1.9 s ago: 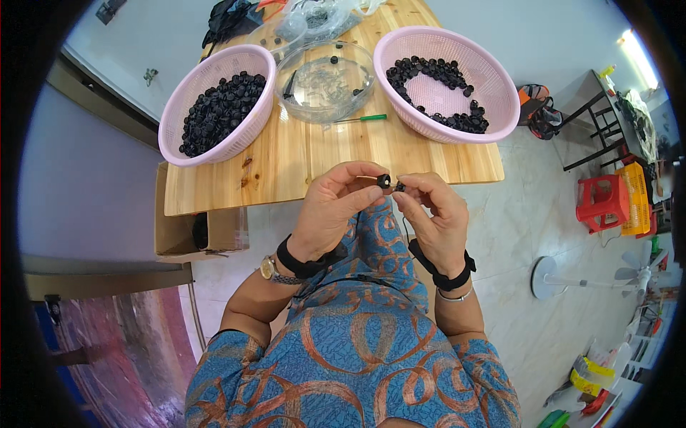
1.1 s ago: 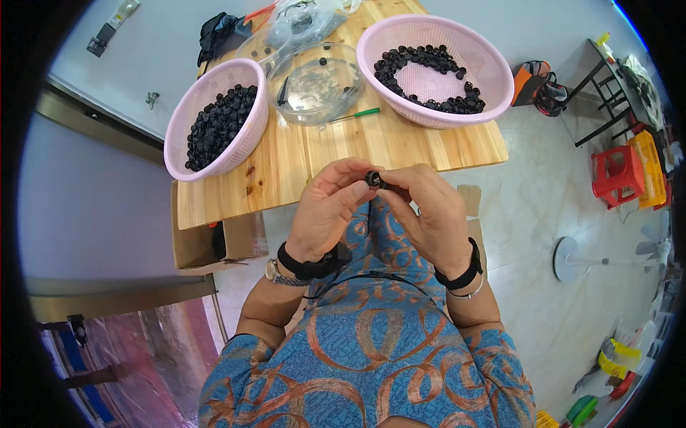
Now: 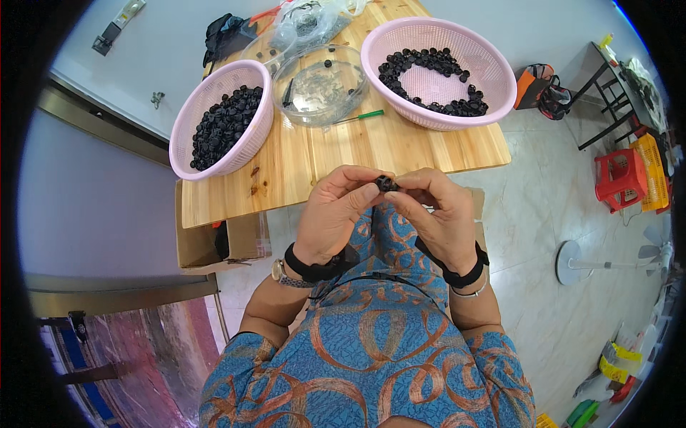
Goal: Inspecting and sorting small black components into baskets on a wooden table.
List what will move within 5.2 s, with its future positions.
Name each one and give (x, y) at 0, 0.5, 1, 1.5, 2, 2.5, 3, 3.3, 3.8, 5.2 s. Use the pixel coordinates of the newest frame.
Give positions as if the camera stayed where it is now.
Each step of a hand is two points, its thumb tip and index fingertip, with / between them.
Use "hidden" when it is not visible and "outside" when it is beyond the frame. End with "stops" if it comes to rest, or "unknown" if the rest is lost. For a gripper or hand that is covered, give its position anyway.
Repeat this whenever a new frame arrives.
black plastic cap housing: (384, 183) (384, 182) (394, 186) (391, 196) (392, 218) (392, 211) hidden hidden hidden hidden
left hand: (370, 189)/(377, 173) (369, 185)/(375, 172) (381, 192)/(386, 176) (381, 201)/(386, 187) (379, 216)/(379, 210) (376, 209)/(380, 207) (223, 131)/(220, 117) (245, 138)/(247, 121) (327, 195)/(332, 193) (325, 191)/(330, 190)
right hand: (393, 197)/(400, 186) (393, 197)/(403, 185) (401, 199)/(413, 191) (399, 206)/(409, 194) (397, 234)/(405, 212) (395, 225)/(403, 203) (390, 216)/(391, 196) (382, 219)/(382, 202) (335, 251)/(331, 238) (387, 167)/(389, 166)

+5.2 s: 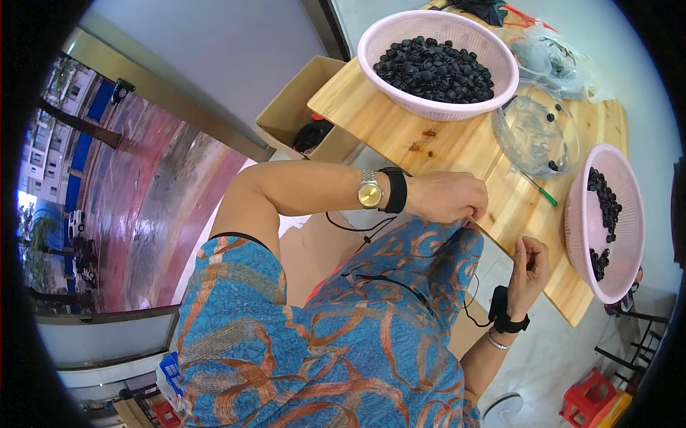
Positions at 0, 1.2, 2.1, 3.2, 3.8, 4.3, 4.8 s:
black plastic cap housing: hidden hidden hidden (437, 191) (457, 180) (465, 177) (470, 164)
left hand: (469, 211)/(473, 215) (504, 55)/(503, 56) (542, 48)/(547, 52) (426, 190)/(439, 183) (446, 177)/(459, 170) (454, 175)/(466, 169) (458, 168)/(469, 156)
right hand: (521, 243)/(522, 244) (513, 273)/(519, 271) (573, 264)/(585, 254) (530, 130)/(528, 127) (546, 110)/(549, 113) (561, 106)/(558, 105) (542, 133)/(537, 127)

